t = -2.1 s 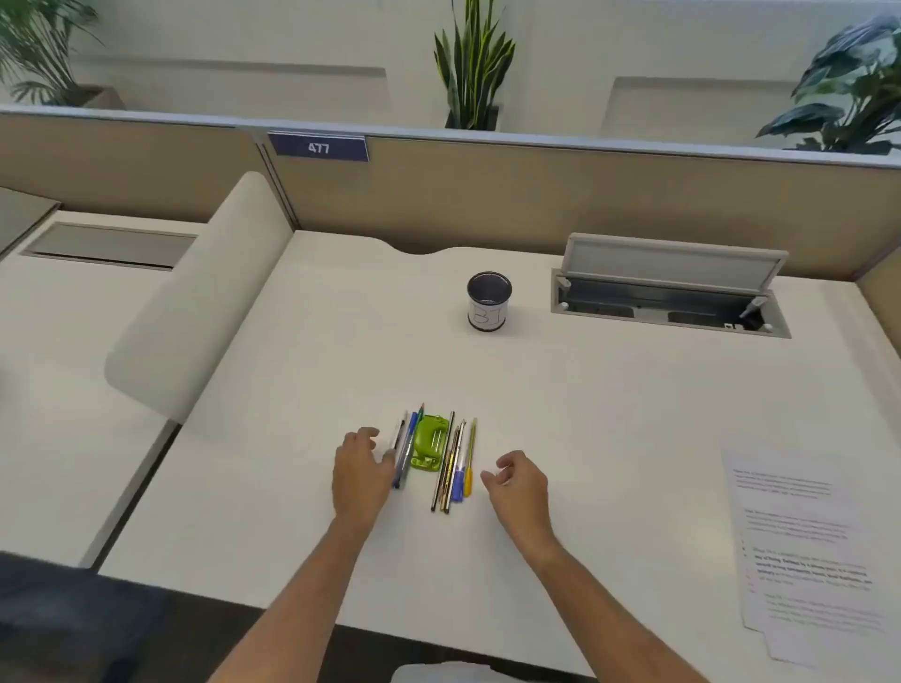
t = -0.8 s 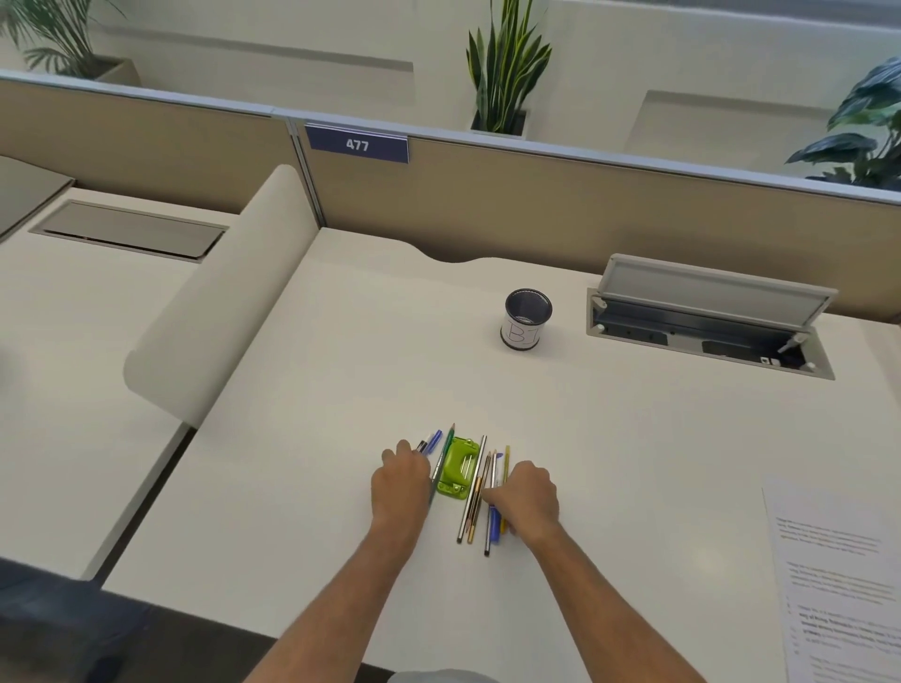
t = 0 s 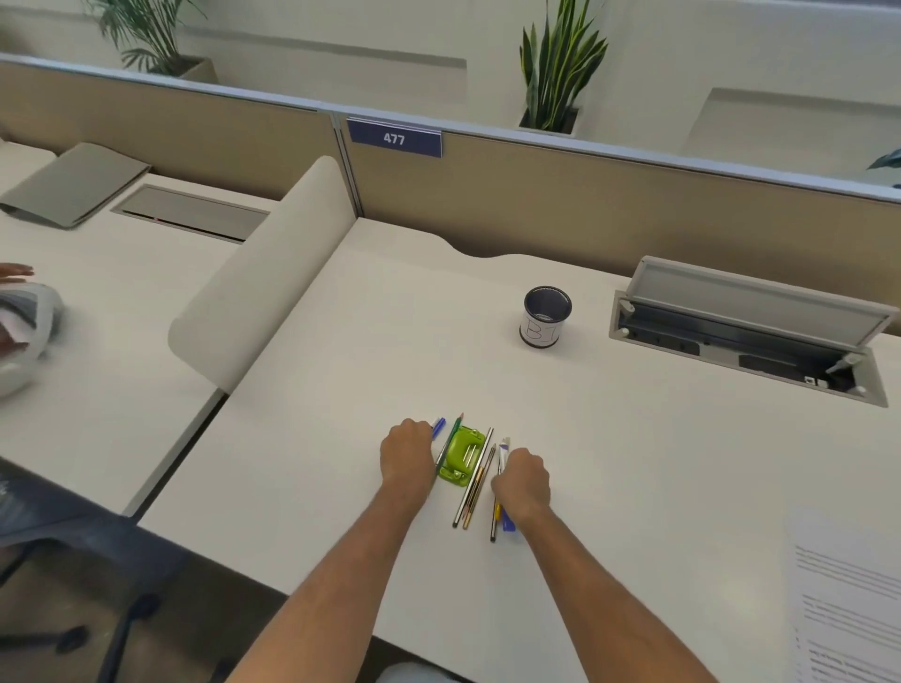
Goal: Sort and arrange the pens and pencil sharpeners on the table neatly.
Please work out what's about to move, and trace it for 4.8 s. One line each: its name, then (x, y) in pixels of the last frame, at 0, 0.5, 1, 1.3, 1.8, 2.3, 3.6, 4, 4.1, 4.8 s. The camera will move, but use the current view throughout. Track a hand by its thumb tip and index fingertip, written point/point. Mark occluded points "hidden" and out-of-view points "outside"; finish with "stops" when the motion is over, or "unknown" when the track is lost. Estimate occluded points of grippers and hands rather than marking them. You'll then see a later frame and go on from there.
blue and red pens: (435, 431) (426, 424) (341, 394) (321, 389) (316, 388) (315, 395) (303, 407) stops
blue marker, yellow pen and pencil bunch: (500, 489) (510, 485) (379, 440) (336, 414) (328, 411) stops
green pen and pencil pair: (449, 444) (449, 444) (449, 444) (449, 444) (449, 444) (449, 444) (440, 454) (434, 452) (432, 450) (439, 423)
pair of long pencils: (474, 479) (474, 479) (474, 479) (474, 479) (474, 479) (474, 479) (474, 478) (482, 477) (482, 473) (486, 444)
left hand: (411, 443)/(419, 431) (403, 440)/(413, 436) (324, 418)/(322, 417) (305, 409)/(303, 408) (296, 402)/(295, 410) (289, 404)/(295, 397) (438, 470)/(431, 459) (433, 469)/(421, 459) (428, 467)/(419, 459) (418, 445)/(430, 440)
right hand: (509, 483)/(509, 476) (508, 484)/(516, 489) (371, 436)/(381, 442) (334, 413)/(338, 413) (324, 406)/(332, 406) (329, 398)/(339, 406) (467, 481)/(479, 489) (485, 494)/(487, 494) (487, 493)/(488, 491) (490, 480)/(489, 470)

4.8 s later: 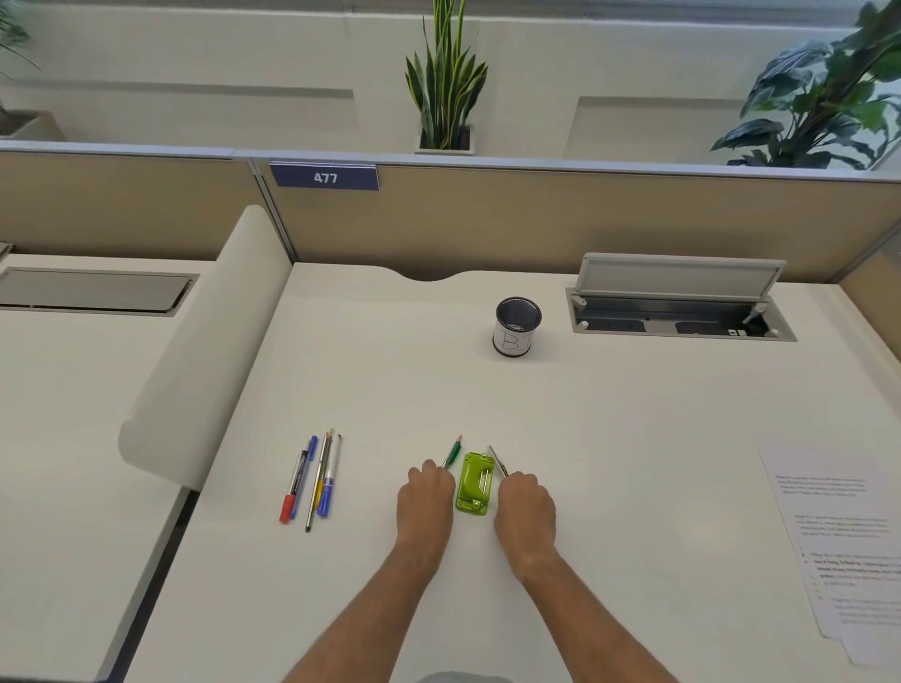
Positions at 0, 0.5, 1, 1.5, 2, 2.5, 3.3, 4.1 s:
green pen and pencil pair: (450, 456) (451, 454) (383, 459) (269, 461) (288, 476) stops
pair of long pencils: (498, 463) (502, 459) (480, 461) (355, 477) (336, 477) stops
short pencil: (495, 502) (495, 502) (495, 502) (495, 502) (495, 502) (502, 552) (358, 494) hidden
left hand: (435, 485)/(444, 476) (425, 477)/(436, 474) (380, 482)/(380, 482) (266, 489)/(265, 489) (276, 486)/(275, 486) (267, 485)/(271, 479) (280, 483)/(283, 479) (369, 472)/(370, 473)
right hand: (516, 498)/(510, 489) (525, 495)/(511, 489) (477, 471)/(485, 480) (356, 486)/(359, 484) (335, 477)/(354, 479) (505, 537)/(521, 556) (366, 493)/(364, 505) (407, 499)/(412, 511)

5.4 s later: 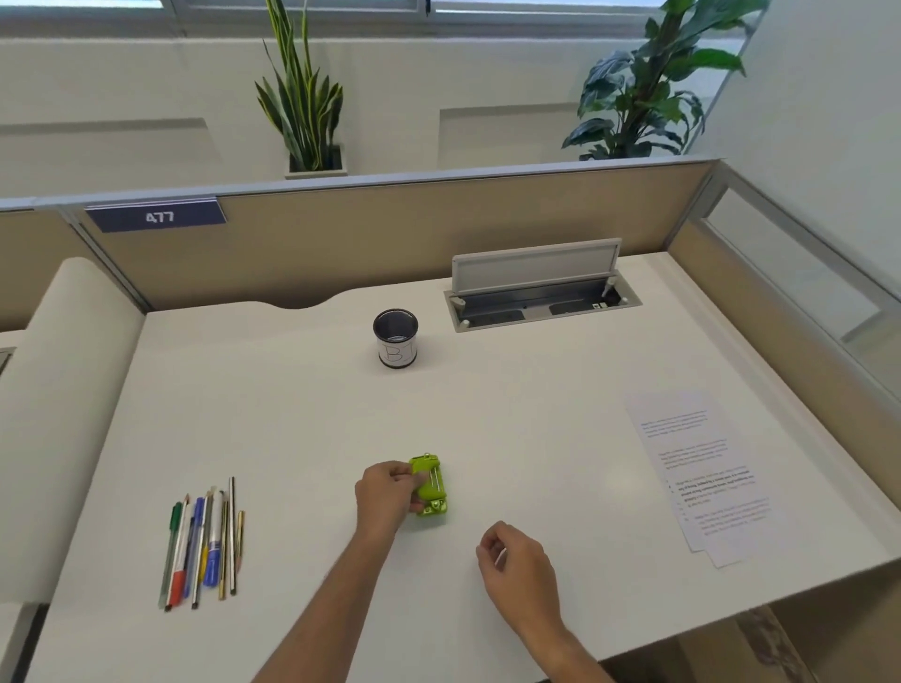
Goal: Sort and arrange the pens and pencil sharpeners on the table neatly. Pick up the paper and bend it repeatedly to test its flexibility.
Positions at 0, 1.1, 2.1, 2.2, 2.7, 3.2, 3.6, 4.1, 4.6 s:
green hole punch: (429, 484) hidden (467, 485) stops
printed paper sheets: (704, 476) (704, 476) (668, 478) (668, 478) (677, 469) (683, 408) (680, 423) (680, 423) (672, 406)
left hand: (421, 478)/(413, 476) (483, 455)/(482, 458) (673, 463)/(649, 433) (673, 467)/(649, 433) (682, 461)/(634, 421) (729, 388)/(709, 379) (697, 416)/(700, 409) (683, 422)/(686, 427) (685, 398)/(664, 423)
right hand: (481, 552)/(485, 557) (621, 496)/(619, 501) (722, 465)/(754, 462) (720, 466)/(748, 464) (737, 463)/(730, 438) (763, 404)/(767, 388) (724, 432)/(726, 417) (726, 426)/(724, 424) (769, 398)/(804, 359)

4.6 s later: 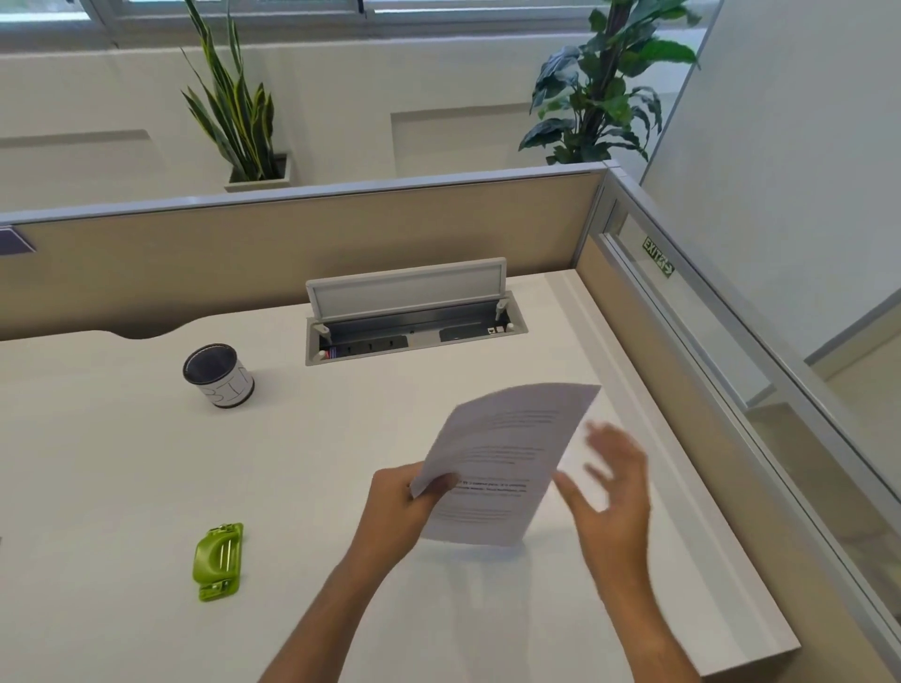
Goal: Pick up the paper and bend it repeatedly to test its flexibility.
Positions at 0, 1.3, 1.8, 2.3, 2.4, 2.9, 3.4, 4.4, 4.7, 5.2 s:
printed paper sheets: (500, 462) (476, 447) (490, 471) (489, 491) (494, 493) (479, 488) (481, 448) (506, 475) (475, 477) (490, 466)
left hand: (453, 470)/(437, 497) (423, 464)/(414, 453) (434, 502)/(429, 507) (428, 506)/(421, 523) (413, 494)/(422, 490) (434, 460)/(440, 441) (442, 446)/(442, 441) (424, 477)/(452, 473) (434, 450)/(452, 453) (402, 447)/(401, 439)
right hand: (553, 473)/(592, 427) (537, 483)/(544, 475) (526, 516)/(533, 509) (530, 530)/(537, 519) (552, 516)/(562, 491) (527, 478)/(503, 476) (519, 459)/(515, 454) (543, 480)/(561, 454) (524, 482)/(511, 449) (567, 467)/(563, 456)

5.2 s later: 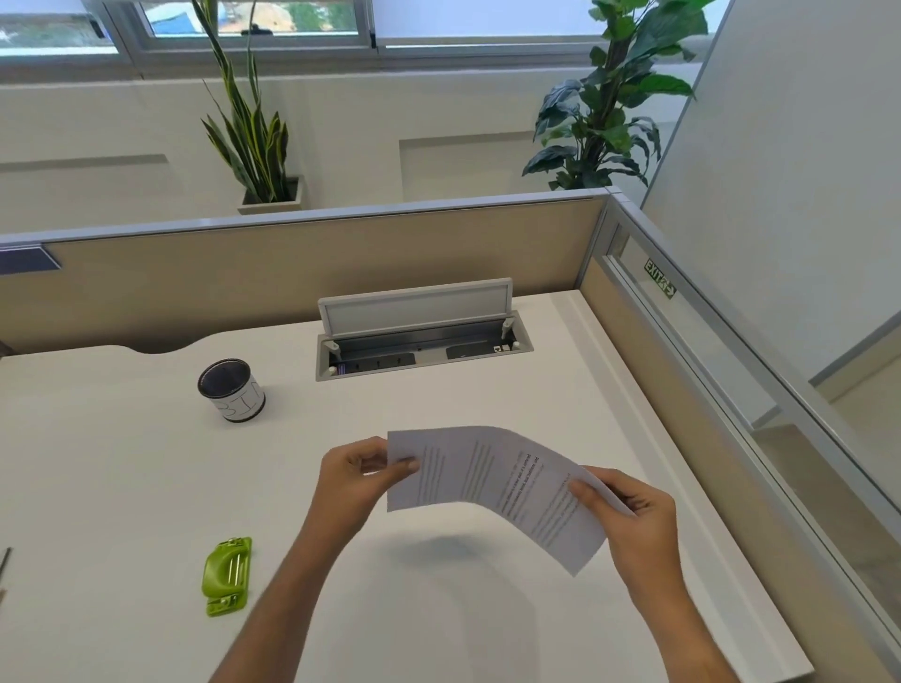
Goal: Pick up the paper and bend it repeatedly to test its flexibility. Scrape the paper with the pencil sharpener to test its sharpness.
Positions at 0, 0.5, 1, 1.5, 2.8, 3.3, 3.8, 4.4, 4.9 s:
printed paper sheets: (504, 476) (495, 497) (497, 504) (478, 508) (438, 491) (348, 528) (309, 568) (296, 565) (289, 571)
left hand: (415, 460)/(413, 452) (419, 499)/(423, 492) (422, 509)/(425, 503) (426, 481)/(441, 472) (402, 496)/(402, 518) (260, 530)/(261, 513) (202, 570)/(193, 560) (215, 571)/(212, 567) (216, 574)/(213, 569)
right hand: (577, 481)/(572, 469) (549, 519)/(548, 516) (543, 534)/(544, 522) (516, 516)/(516, 463) (474, 512)/(468, 502) (402, 524)/(385, 510) (360, 555)/(340, 545) (342, 556)/(326, 542) (338, 557)/(354, 507)

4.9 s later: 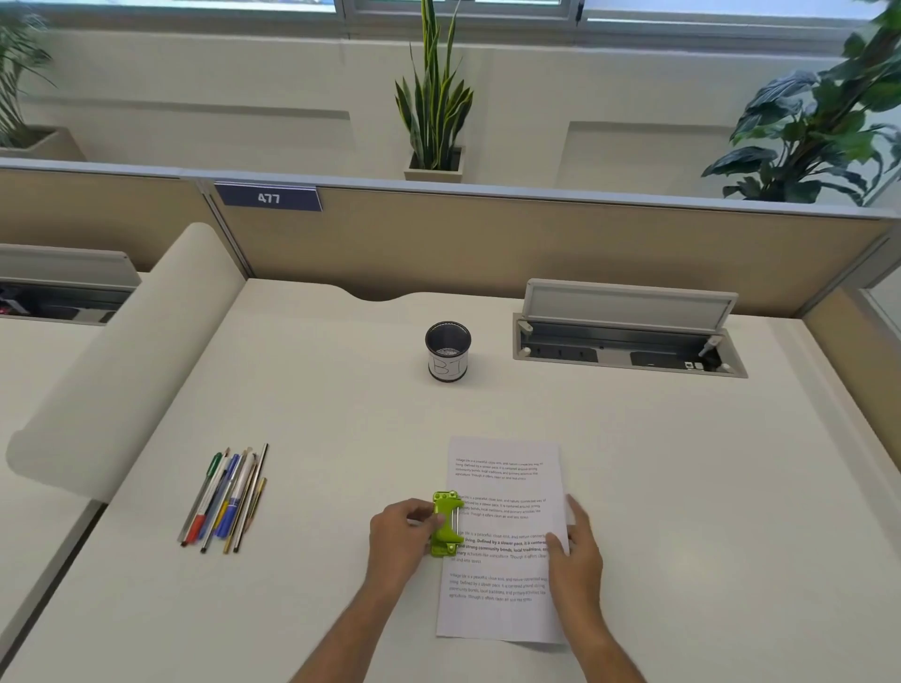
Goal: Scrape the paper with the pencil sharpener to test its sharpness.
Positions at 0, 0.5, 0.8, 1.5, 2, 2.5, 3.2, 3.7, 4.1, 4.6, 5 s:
green hole punch: (446, 522) (447, 522) (446, 522) (446, 523) (445, 522) (446, 522) (445, 522) (445, 523) (446, 525) (471, 530) (495, 535)
printed paper sheets: (503, 538) (505, 538) (505, 537) (503, 538) (503, 537) (504, 537) (504, 537) (504, 537) (508, 535) (581, 520) (703, 478)
left hand: (441, 520)/(436, 515) (440, 521)/(434, 517) (440, 520)/(435, 518) (441, 520)/(429, 514) (439, 521)/(427, 512) (432, 523)/(424, 519) (433, 526)/(419, 520) (437, 524)/(426, 514) (429, 511)/(423, 517) (519, 499)/(505, 484) (637, 476)/(629, 473)
right hand: (553, 541)/(570, 496) (559, 539)/(564, 499) (562, 540)/(562, 498) (562, 541)/(563, 498) (561, 542)/(561, 499) (559, 541)/(561, 498) (559, 540)/(561, 499) (561, 536)/(560, 506) (570, 539)/(561, 524) (639, 531)/(636, 516) (735, 513)/(760, 500)

